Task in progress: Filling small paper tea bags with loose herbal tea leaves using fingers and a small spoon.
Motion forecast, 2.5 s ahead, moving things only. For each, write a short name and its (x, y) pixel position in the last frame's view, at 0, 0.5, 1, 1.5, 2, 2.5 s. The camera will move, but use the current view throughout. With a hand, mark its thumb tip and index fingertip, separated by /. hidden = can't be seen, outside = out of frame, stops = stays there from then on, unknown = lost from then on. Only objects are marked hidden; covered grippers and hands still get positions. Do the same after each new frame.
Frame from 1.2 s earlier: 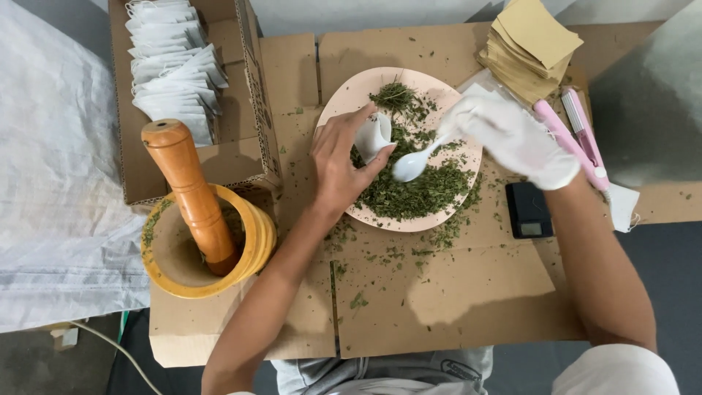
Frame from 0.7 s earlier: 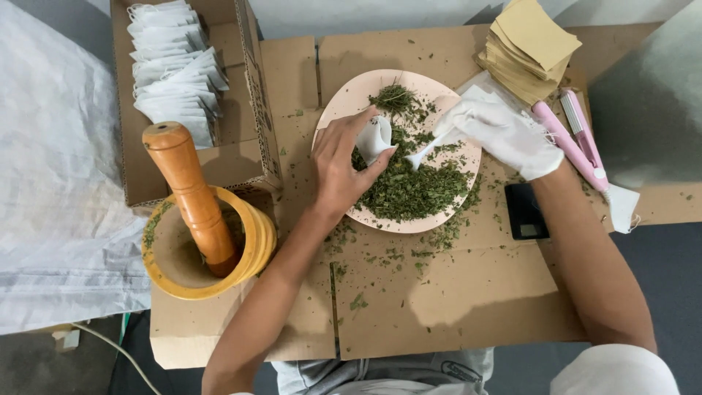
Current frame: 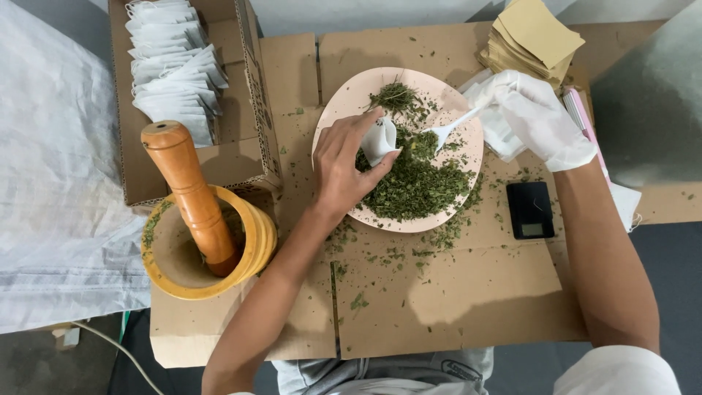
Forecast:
white plastic spoon: (448, 129) (453, 122) (448, 128) (428, 144) (453, 123) (432, 135)
open white paper tea bag: (380, 140) (380, 141) (380, 141) (381, 140) (385, 140) (394, 152)
left hand: (396, 146)/(376, 113) (398, 146)/(378, 113) (396, 147)/(378, 113) (395, 151)/(380, 115) (400, 150)/(382, 116) (408, 160)/(395, 126)
right hand: (495, 92)/(481, 106) (505, 88)/(488, 100) (498, 90)/(481, 103) (464, 104)/(451, 121) (514, 78)/(503, 94) (485, 121)/(461, 125)

